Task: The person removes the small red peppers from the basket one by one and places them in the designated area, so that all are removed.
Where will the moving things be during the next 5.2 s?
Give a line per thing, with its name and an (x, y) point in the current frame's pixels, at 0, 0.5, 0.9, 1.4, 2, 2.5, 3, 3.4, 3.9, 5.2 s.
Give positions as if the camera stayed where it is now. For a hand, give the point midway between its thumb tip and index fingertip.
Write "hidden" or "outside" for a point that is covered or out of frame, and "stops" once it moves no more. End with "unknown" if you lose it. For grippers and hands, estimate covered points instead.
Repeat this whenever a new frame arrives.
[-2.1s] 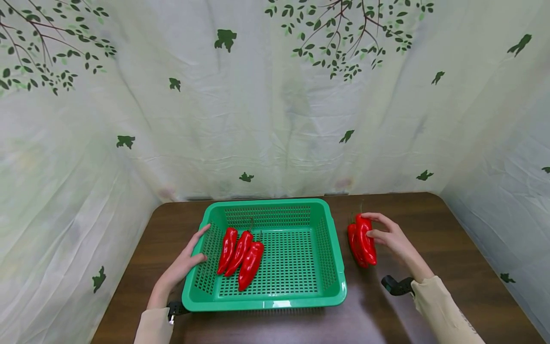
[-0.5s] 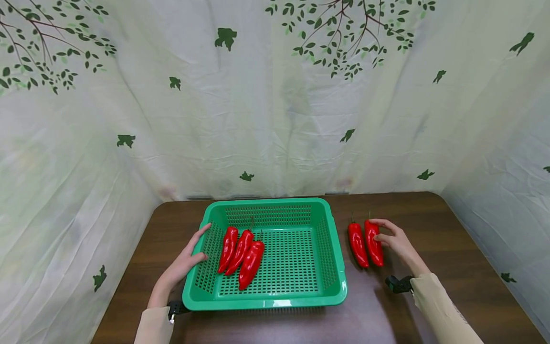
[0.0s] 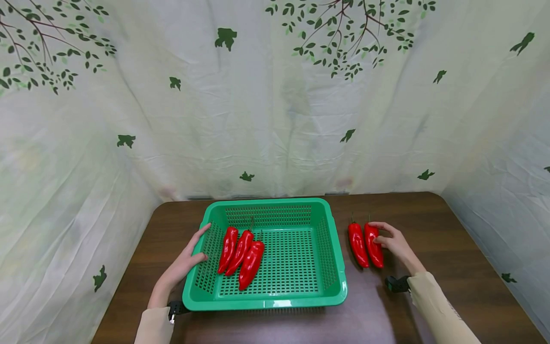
right hand: (365, 230) (362, 231) (363, 230) (363, 230) (365, 228) (366, 222) (351, 218) (337, 215) (321, 215) (292, 219)

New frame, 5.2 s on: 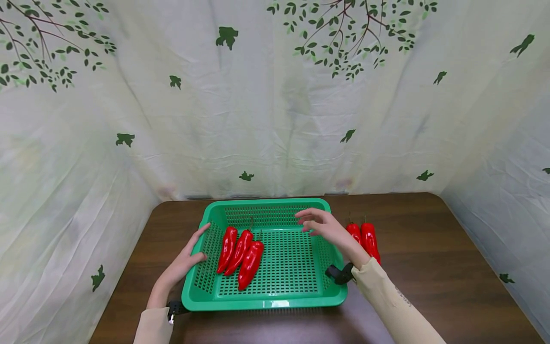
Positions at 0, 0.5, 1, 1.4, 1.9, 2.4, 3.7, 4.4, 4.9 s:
small red pepper: (251, 265) (251, 265) (251, 265) (251, 265) (251, 265) (251, 265) (251, 263) (254, 257) (257, 251)
right hand: (292, 219) (278, 224) (265, 229) (260, 231) (255, 236) (251, 243) (246, 249) (248, 241) (248, 234)

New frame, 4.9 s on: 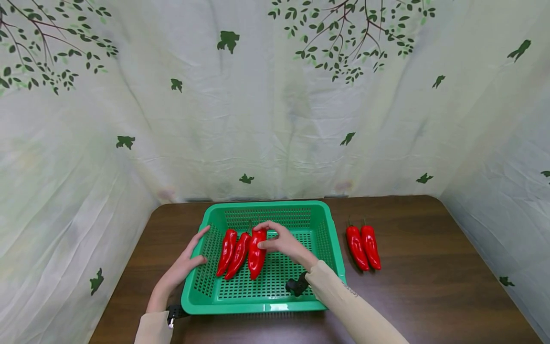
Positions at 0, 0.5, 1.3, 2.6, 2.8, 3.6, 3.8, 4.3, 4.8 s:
small red pepper: (257, 253) (262, 249) (274, 245) (310, 244) (313, 244) (329, 243) (332, 243) (343, 243) (358, 243)
right hand: (248, 236) (252, 233) (264, 228) (300, 225) (303, 225) (319, 224) (323, 224) (335, 224) (350, 225)

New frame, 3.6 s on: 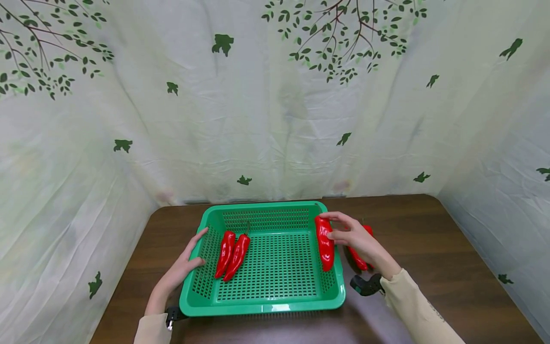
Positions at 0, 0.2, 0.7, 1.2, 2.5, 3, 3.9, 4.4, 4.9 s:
small red pepper: (326, 243) (329, 243) (340, 243) (355, 243) (375, 245) (381, 247) stops
right hand: (316, 225) (320, 224) (332, 224) (347, 225) (368, 227) (373, 229) stops

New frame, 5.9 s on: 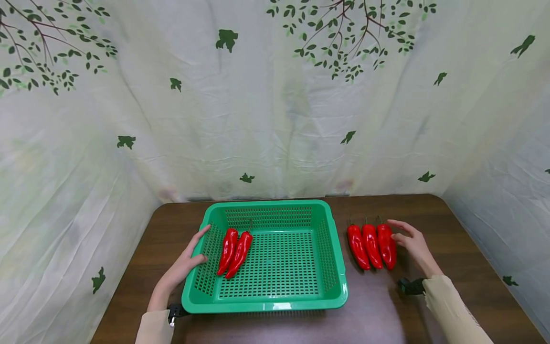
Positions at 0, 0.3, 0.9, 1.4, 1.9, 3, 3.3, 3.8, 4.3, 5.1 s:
right hand: (384, 226) (383, 225) (366, 220) (356, 218) (342, 215) (303, 218) (294, 219) (280, 223) (268, 227) (255, 231)

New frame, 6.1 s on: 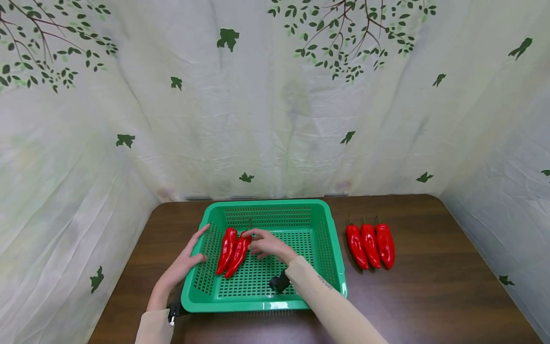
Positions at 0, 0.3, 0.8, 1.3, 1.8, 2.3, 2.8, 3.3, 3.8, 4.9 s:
small red pepper: (239, 255) (239, 255) (238, 256) (239, 258) (245, 253) (249, 251) (258, 248) (265, 245) (271, 241) (289, 237)
right hand: (237, 241) (234, 243) (232, 243) (233, 244) (235, 239) (238, 237) (244, 235) (251, 231) (257, 227) (275, 222)

